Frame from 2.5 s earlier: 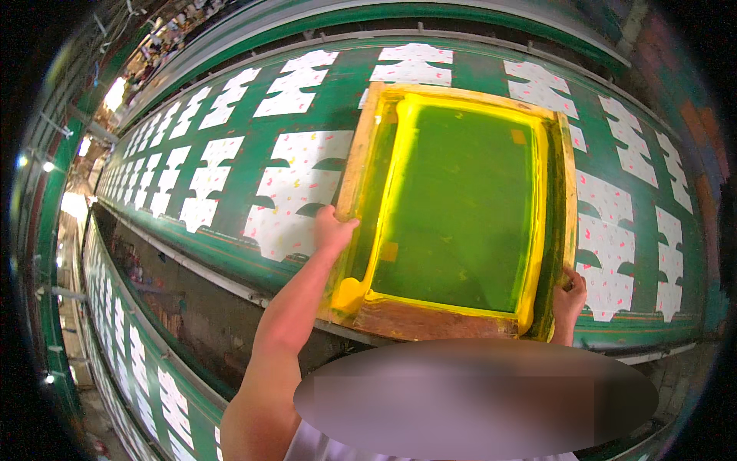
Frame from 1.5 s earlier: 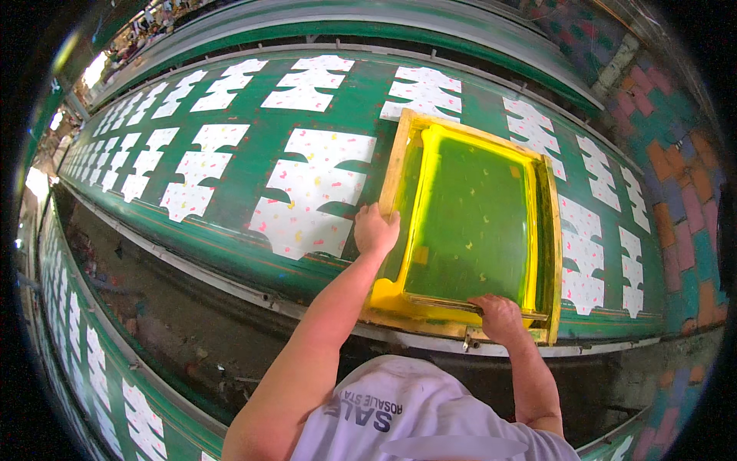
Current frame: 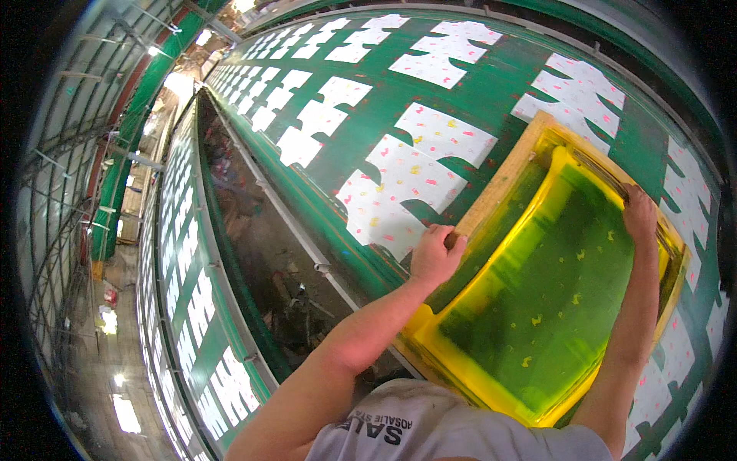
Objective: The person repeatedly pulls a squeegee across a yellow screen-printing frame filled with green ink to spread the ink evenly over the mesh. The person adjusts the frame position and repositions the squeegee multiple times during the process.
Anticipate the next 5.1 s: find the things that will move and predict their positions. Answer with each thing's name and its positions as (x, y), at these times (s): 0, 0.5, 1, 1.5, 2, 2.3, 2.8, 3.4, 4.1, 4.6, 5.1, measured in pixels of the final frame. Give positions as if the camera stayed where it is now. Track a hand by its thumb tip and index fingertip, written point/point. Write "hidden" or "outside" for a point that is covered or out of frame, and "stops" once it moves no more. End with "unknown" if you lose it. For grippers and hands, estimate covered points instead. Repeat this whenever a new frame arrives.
wooden screen-printing frame with yellow-green mesh: (550, 280) (550, 291) (555, 296) (566, 291) (564, 300) (562, 299) (593, 322) (643, 386) (637, 376) (642, 394) (638, 403)
wooden squeegee: (645, 219) (587, 271) (500, 380) (483, 388) (481, 384) (478, 385) (502, 408) outside outside outside outside
left hand: (462, 237)/(451, 231) (469, 234)/(460, 221) (478, 242)/(470, 221) (470, 233)/(455, 217) (462, 230)/(444, 220) (457, 233)/(443, 219) (468, 235)/(461, 225) (571, 338)/(566, 324) (584, 355)/(576, 339) (596, 361)/(596, 338) (598, 363)/(599, 349)
right hand: (631, 204)/(625, 185) (598, 278)/(594, 263) (502, 387)/(505, 371) (459, 410)/(481, 392) (573, 412)/(604, 407) (575, 414)/(602, 404) (600, 433)/(623, 420) outside/(644, 450) outside outside/(588, 460) outside

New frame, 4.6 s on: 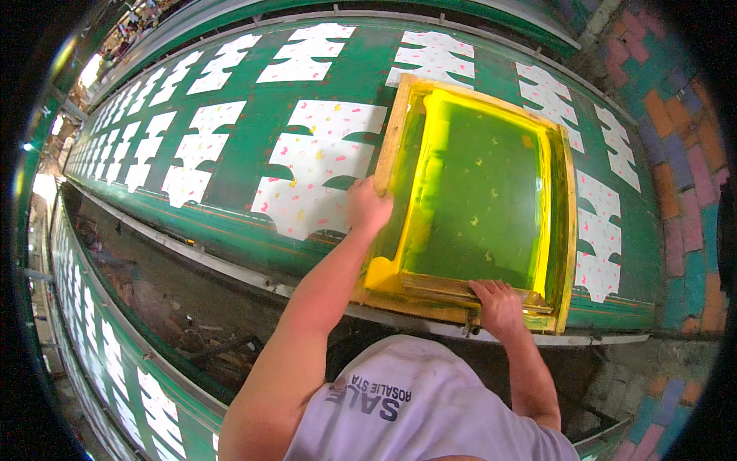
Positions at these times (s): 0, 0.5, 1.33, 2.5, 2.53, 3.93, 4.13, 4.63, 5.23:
wooden screen-printing frame with yellow-green mesh: (478, 198) (474, 202) (472, 205) (473, 213) (472, 215) (478, 208) (476, 205) (506, 206) (582, 234)
wooden squeegee: (474, 293) (468, 301) (491, 134) (483, 252) (481, 259) (455, 308) (459, 310) (471, 309) (564, 326)
left hand: (387, 195)/(372, 178) (388, 193)/(378, 182) (375, 194)/(363, 187) (381, 191)/(363, 179) (381, 192)/(363, 179) (380, 189)/(356, 188) (377, 196)/(354, 190) (372, 186)/(364, 180) (502, 229)/(495, 222)
right hand: (488, 302)/(476, 285) (474, 314)/(466, 291) (495, 139)/(484, 125) (484, 252)/(480, 244) (481, 262)/(477, 253) (556, 272)/(571, 249) (559, 274)/(569, 250) (579, 270)/(583, 252) (619, 289)/(626, 272)

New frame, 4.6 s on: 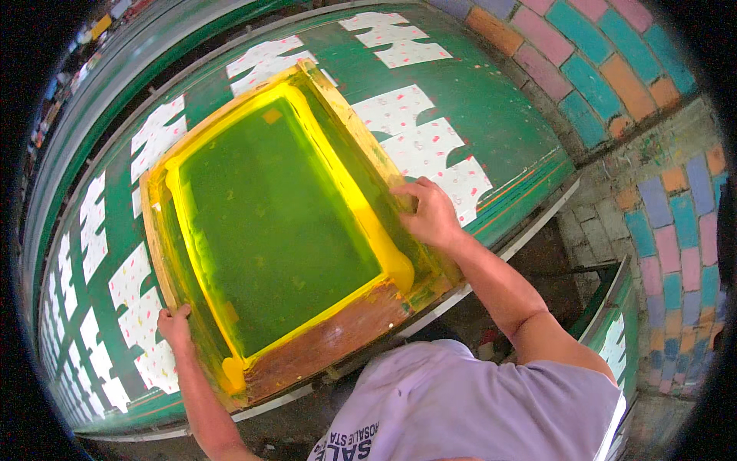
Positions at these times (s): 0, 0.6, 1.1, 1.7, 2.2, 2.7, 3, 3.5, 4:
wooden screen-printing frame with yellow-green mesh: (276, 230) (394, 166) (410, 159) (408, 163) (410, 164) (407, 165) (401, 164) (388, 165) (406, 164)
wooden squeegee: (328, 342) (455, 264) (465, 255) (464, 244) (458, 238) (420, 184) (381, 121) (354, 84) (399, 137)
left hand: (186, 307)/(179, 307) (297, 249)/(283, 251) (328, 229)/(307, 240) (330, 220)/(312, 225) (330, 216)/(316, 220) (328, 215)/(312, 222) (327, 221)/(310, 229) (329, 226)/(312, 235) (327, 218)/(309, 228)
right hand: (410, 214)/(399, 191) (497, 168)/(492, 146) (504, 164)/(499, 142) (491, 243)/(473, 236) (472, 243)/(453, 238) (429, 188)/(410, 182) (388, 122)/(370, 117) (361, 84)/(348, 81) (407, 137)/(396, 134)

